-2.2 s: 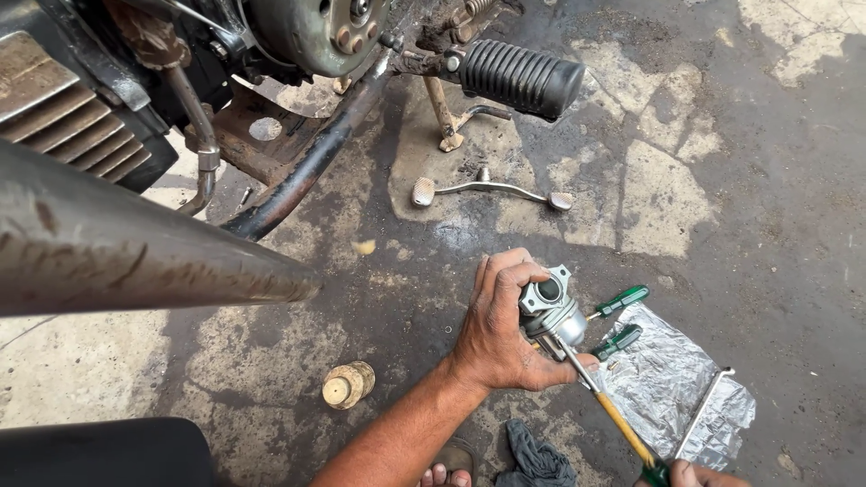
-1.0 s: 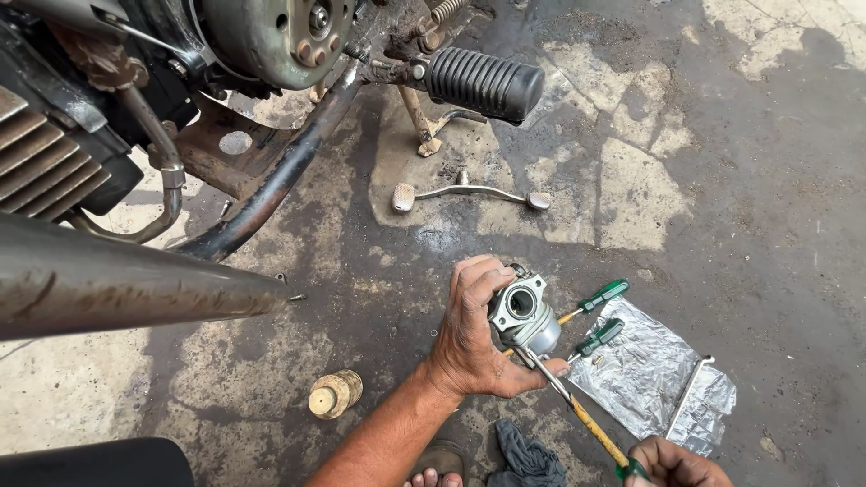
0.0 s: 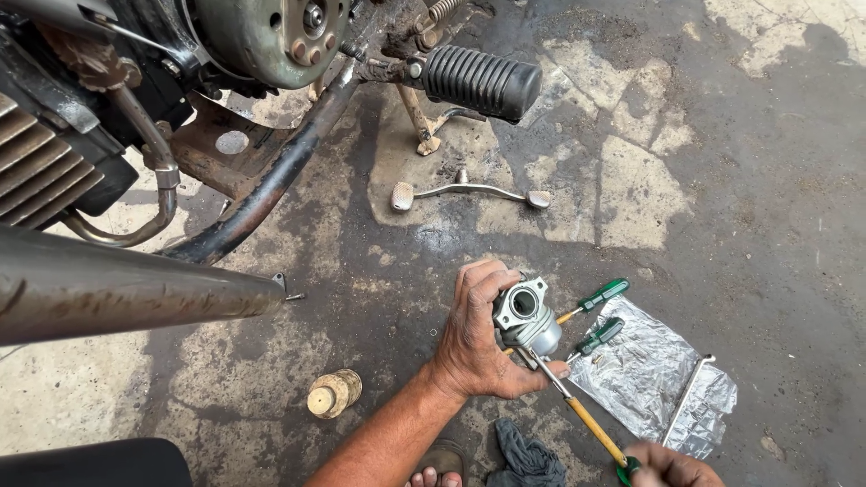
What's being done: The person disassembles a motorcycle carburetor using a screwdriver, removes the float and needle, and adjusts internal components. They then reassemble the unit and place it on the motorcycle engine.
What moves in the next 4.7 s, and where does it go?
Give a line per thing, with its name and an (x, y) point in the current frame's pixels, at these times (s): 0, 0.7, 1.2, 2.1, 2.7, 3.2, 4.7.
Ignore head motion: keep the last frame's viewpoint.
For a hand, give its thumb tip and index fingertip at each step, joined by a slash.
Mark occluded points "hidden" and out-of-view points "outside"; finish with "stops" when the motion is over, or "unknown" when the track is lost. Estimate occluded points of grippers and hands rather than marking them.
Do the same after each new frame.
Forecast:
silver metal carburetor: (528, 318) (517, 313) (509, 308) (523, 313) (527, 320) (521, 325) (506, 324)
flat screwdriver with thick green handle and yellow shaft: (591, 425) (584, 427) (573, 415) (582, 412) (575, 418) (568, 419) (549, 423)
left hand: (563, 375)/(518, 278) (556, 366)/(508, 275) (552, 358)/(506, 265) (556, 356)/(521, 267) (565, 369)/(526, 279) (551, 402)/(518, 281) (535, 359)/(504, 291)
right hand: (651, 460)/(645, 463) (646, 467)/(623, 451) (609, 484)/(614, 439) (627, 479)/(622, 444) outside/(610, 450) (612, 484)/(607, 453) (578, 463)/(578, 442)

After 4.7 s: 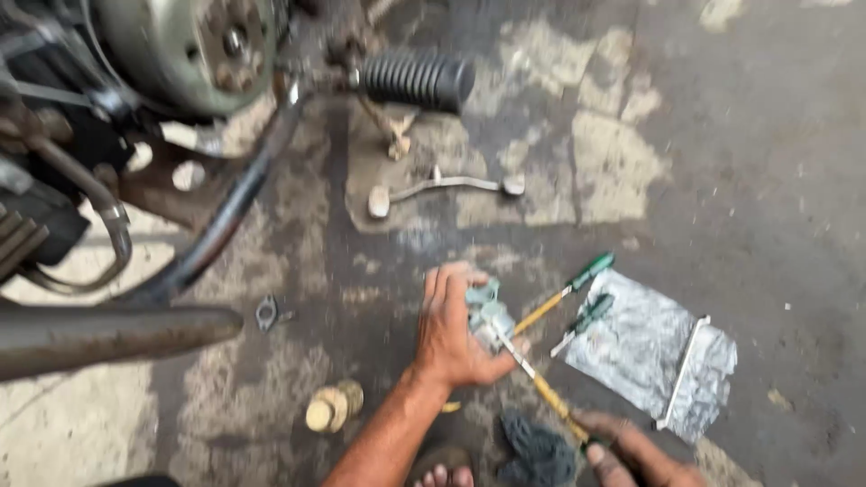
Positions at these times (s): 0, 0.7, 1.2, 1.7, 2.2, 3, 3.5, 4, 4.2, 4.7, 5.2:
silver metal carburetor: (487, 313) (464, 294) (477, 295) (482, 296) (497, 305) (491, 315) (476, 314) (604, 333) (602, 343) (572, 358) (497, 284)
flat screwdriver with thick green handle and yellow shaft: (555, 402) (564, 370) (567, 369) (583, 374) (584, 388) (573, 396) (633, 346) (721, 298) (691, 284) (584, 296) (590, 356)
left hand: (522, 343)/(481, 279) (478, 280)/(462, 264) (506, 301)/(474, 265) (512, 301)/(481, 265) (539, 330)/(489, 273) (535, 349)/(484, 277) (484, 342)/(444, 264) (534, 361)/(570, 288) (570, 371)/(575, 289) (588, 425)/(577, 287) (532, 320)/(510, 268)
right hand: (587, 438)/(586, 417) (620, 436)/(605, 394) (625, 438)/(608, 396) (646, 446)/(624, 401) (630, 429)/(623, 412) (618, 456)/(610, 413) (588, 400)/(603, 381) (644, 359)/(653, 317) (631, 359)/(632, 311) (575, 378)/(563, 308) (642, 432)/(621, 379)

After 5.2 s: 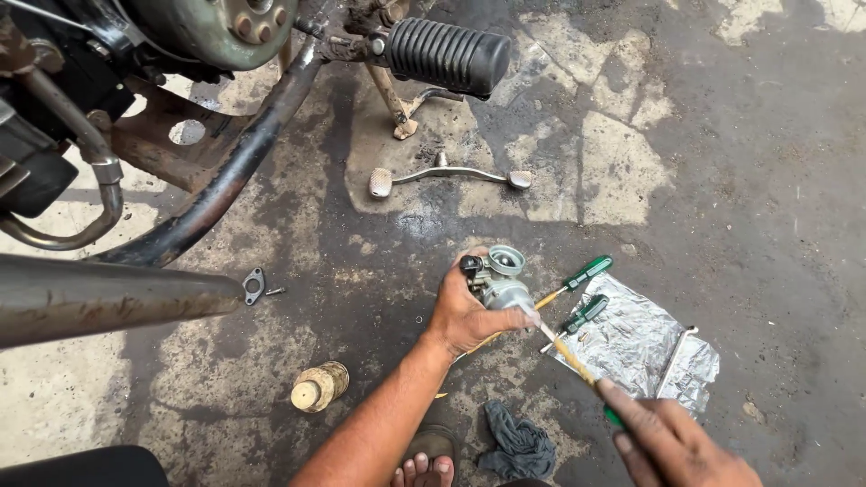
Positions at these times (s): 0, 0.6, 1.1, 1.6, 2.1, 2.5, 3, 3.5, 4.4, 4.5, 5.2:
silver metal carburetor: (499, 281) (504, 282) (504, 284) (493, 293) (461, 282) (469, 282) (480, 284) (478, 281) (479, 315) (484, 311) (466, 313)
flat screwdriver with thick green handle and yellow shaft: (576, 364) (573, 381) (578, 378) (558, 390) (551, 358) (570, 374) (573, 374) (564, 379) (542, 412) (552, 412) (539, 419)
left hand: (532, 322)/(513, 267) (541, 324)/(510, 265) (539, 325)/(510, 263) (527, 335)/(499, 269) (500, 307)/(478, 273) (481, 275)/(486, 277) (501, 291)/(495, 277) (517, 311)/(496, 269) (512, 352)/(484, 284) (516, 351)/(494, 292) (501, 361)/(473, 265)
right hand: (620, 443)/(604, 389) (610, 448)/(601, 398) (629, 445)/(613, 406) (589, 446)/(590, 411) (605, 439)/(590, 396) (628, 452)/(611, 410) (633, 450)/(614, 409) (632, 462)/(594, 415) (568, 465)/(570, 456) (579, 463)/(575, 434) (575, 448)/(566, 485)

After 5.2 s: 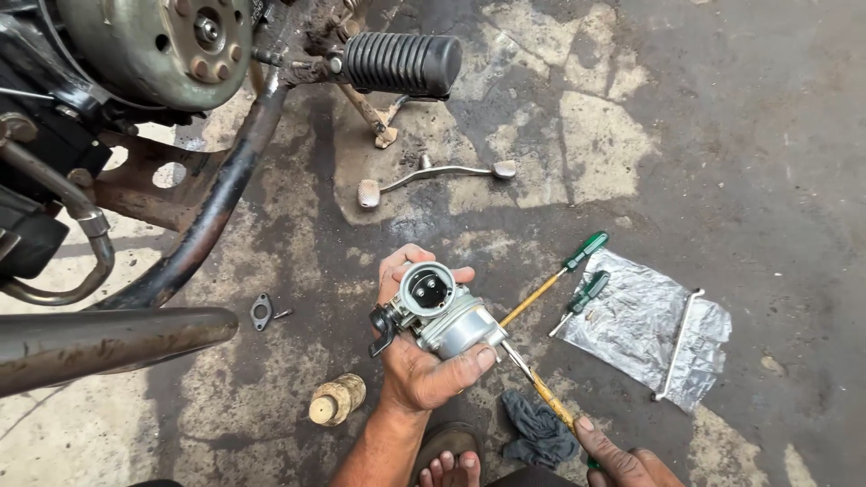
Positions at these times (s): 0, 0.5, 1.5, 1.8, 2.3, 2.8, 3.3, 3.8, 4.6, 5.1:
silver metal carburetor: (440, 313) (464, 310) (573, 412) (578, 443) outside (570, 448) (579, 447) (594, 457) (540, 363) (590, 347)
flat screwdriver with thick green handle and yellow shaft: (553, 403) (563, 420) (663, 336) (625, 341) (613, 456) (643, 382) (658, 382) (667, 418) (679, 410) (697, 371)
left hand: (478, 355)/(442, 264) (503, 345)/(462, 262) (593, 447)/(602, 363) outside/(616, 431) outside (553, 480)/(591, 427) (555, 477)/(590, 422) (555, 471)/(582, 436) (548, 361)/(549, 344) (572, 367)/(539, 283)
right hand: (593, 426)/(590, 464) (595, 456)/(585, 428) (659, 349)/(638, 343) (626, 358)/(604, 345) (831, 269)/(794, 260) (704, 406)/(661, 362) (730, 404)/(665, 353) (671, 432)/(690, 397) (706, 421)/(668, 393) (622, 373)/(586, 334)

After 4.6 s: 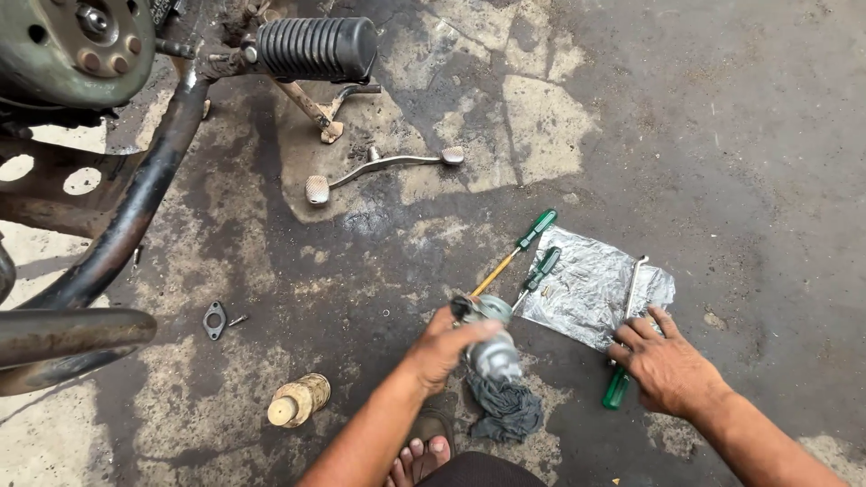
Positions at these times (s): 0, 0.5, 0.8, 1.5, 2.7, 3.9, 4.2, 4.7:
silver metal carburetor: (489, 335) (529, 313) (455, 321) (433, 300) (481, 375) (479, 386) (470, 387) (478, 394)
flat screwdriver with thick green handle and yellow shaft: (624, 369) (635, 331) stops
left hand: (493, 332)/(498, 318) (506, 331)/(480, 258) (447, 314)/(458, 272) (422, 281)/(427, 268) (492, 310)/(519, 321) (488, 318)/(531, 316) (475, 317)/(521, 303) (486, 326)/(519, 308)
right hand: (648, 376)/(615, 355) (558, 334)/(530, 304) (482, 332)/(467, 322) (533, 300)/(540, 285) (523, 322)/(523, 292) (537, 321)/(529, 310) (509, 348)/(509, 327) (505, 361)/(493, 332)

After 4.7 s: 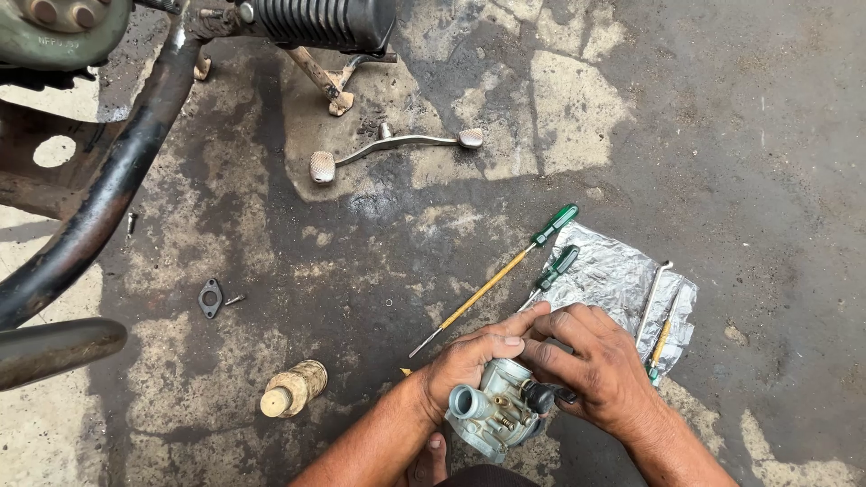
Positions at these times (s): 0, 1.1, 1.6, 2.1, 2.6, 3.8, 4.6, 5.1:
silver metal carburetor: (495, 407) (520, 397) (516, 391) (494, 367) (493, 364) (518, 378) (522, 379) (529, 381)
small brass needle screw: hidden (545, 335) (539, 331) (512, 312) (510, 310) (543, 322) (545, 327) (550, 324)
left hand: (512, 338)/(547, 315) (533, 328)/(543, 346) (527, 326)/(535, 345) (501, 303)/(506, 324) (500, 302)/(507, 319) (529, 316)/(539, 334) (536, 318)/(542, 340) (538, 320)/(545, 338)
right hand: (528, 376)/(520, 344) (568, 346)/(566, 328) (588, 320)/(599, 323) (590, 320)/(591, 312) (584, 314)/(590, 304) (560, 334)/(557, 325) (555, 343)/(556, 329) (560, 339)/(561, 324)

